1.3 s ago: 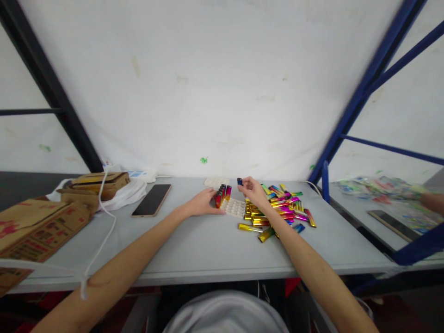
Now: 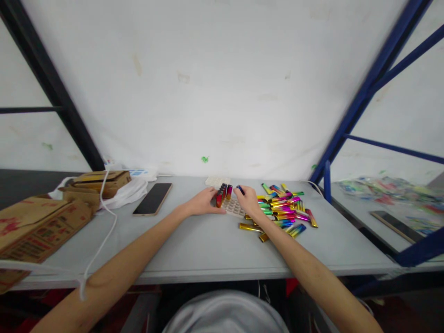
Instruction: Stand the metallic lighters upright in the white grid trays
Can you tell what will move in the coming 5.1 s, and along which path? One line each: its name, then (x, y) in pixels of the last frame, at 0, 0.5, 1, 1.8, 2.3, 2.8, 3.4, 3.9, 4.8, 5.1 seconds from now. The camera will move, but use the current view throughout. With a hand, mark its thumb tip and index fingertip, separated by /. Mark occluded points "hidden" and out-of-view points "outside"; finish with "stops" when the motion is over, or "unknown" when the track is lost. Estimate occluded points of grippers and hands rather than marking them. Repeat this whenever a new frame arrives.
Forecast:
blue and gold metallic lighter: (241, 190) (236, 189) (230, 191) (229, 192) (229, 192) (229, 192) (229, 192) hidden hidden hidden
green and gold metallic lighter: (266, 189) (266, 189) (266, 189) (260, 185) (258, 184) (251, 180) (239, 191) (237, 191) (229, 195) (227, 196)
right hand: (235, 187)/(240, 197) (229, 187)/(231, 194) (229, 191)/(233, 199) (254, 185)/(254, 185) (262, 187)/(258, 181) (246, 182)/(245, 181) (232, 190)/(238, 198) (229, 190)/(235, 198) (227, 194)/(234, 200) (226, 198)/(231, 200)

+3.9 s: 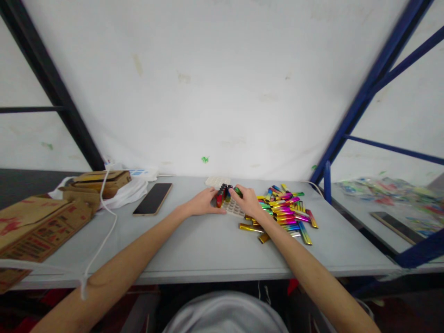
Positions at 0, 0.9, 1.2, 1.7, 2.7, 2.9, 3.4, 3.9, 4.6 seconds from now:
green and gold metallic lighter: (237, 191) (229, 195) stops
blue and gold metallic lighter: (276, 190) (276, 190) (276, 190) (276, 190) (273, 189) (272, 189) (275, 190) (272, 182) (251, 182)
right hand: (230, 190)/(235, 198) (227, 194)/(234, 201) (226, 198)/(231, 200) (225, 197)/(233, 201) (267, 185)/(268, 184) (274, 187)/(276, 188) (278, 190)/(277, 188) (272, 183)/(270, 182) (245, 180)/(245, 189)

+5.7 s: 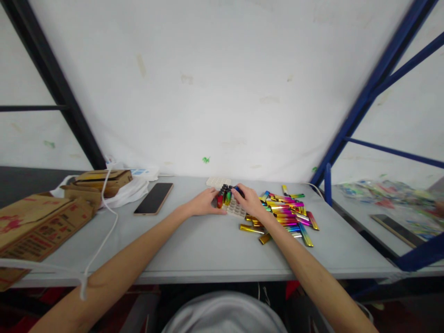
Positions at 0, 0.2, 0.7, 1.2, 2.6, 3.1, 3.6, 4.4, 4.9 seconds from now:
blue and gold metallic lighter: (239, 191) (234, 193) (227, 197) (227, 199) (227, 199) (227, 199) (227, 199) (227, 199) hidden
blue and gold metallic lighter: (266, 195) (266, 195) (266, 195) hidden (243, 188) (240, 194) (240, 194) (239, 194) (231, 196)
right hand: (231, 190)/(235, 196) (230, 193)/(236, 200) (226, 199)/(232, 204) (244, 184)/(247, 194) (242, 177)/(241, 193) (238, 186)/(241, 198) unknown

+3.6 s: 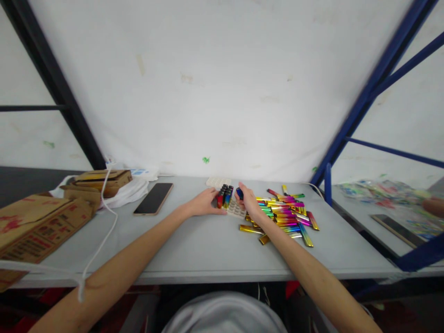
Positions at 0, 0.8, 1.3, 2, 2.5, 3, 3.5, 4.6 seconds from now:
blue and gold metallic lighter: (240, 194) (239, 194) (231, 196) (228, 198) (226, 198) stops
gold metallic lighter: (284, 189) (284, 189) (284, 189) (284, 189) (284, 189) (284, 189) (282, 187) (243, 189)

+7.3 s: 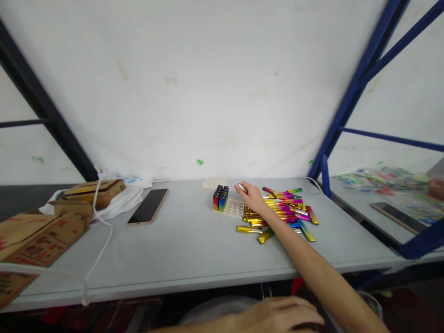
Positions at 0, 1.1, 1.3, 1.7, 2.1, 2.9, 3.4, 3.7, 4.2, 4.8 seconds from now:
gold metallic lighter: (243, 189) (246, 183) (244, 184) (238, 193) (230, 195) stops
gold metallic lighter: hidden hidden hidden hidden hidden (258, 196) (256, 195) (252, 177) (248, 186) (240, 189)
right hand: (235, 186)/(241, 194) (241, 182)/(248, 191) (237, 182)/(243, 191) (233, 188)/(236, 194) (229, 194)/(233, 198) (266, 191)/(266, 187) (259, 197)/(258, 198) (251, 178)/(251, 178) (244, 176)/(242, 185) (236, 188)/(241, 196)

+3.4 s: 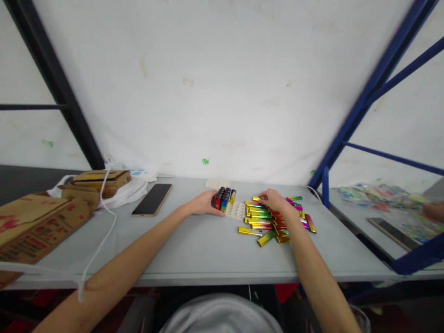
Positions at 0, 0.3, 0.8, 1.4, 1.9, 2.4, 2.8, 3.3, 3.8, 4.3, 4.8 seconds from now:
gold metallic lighter: (257, 199) (255, 182) (251, 189) (244, 192) (243, 189) (238, 196) (233, 198) stops
red and gold metallic lighter: (270, 195) (270, 195) (270, 195) (270, 195) (270, 195) (270, 195) (270, 195) (270, 195) (260, 191) (249, 186) (248, 186)
right hand: (260, 201)/(259, 202) (255, 182)/(254, 182) (249, 179)/(246, 188) (239, 190)/(244, 199) (237, 188)/(242, 195) (236, 189)/(240, 197) (232, 196)/(234, 198) (232, 199)/(236, 203) unknown

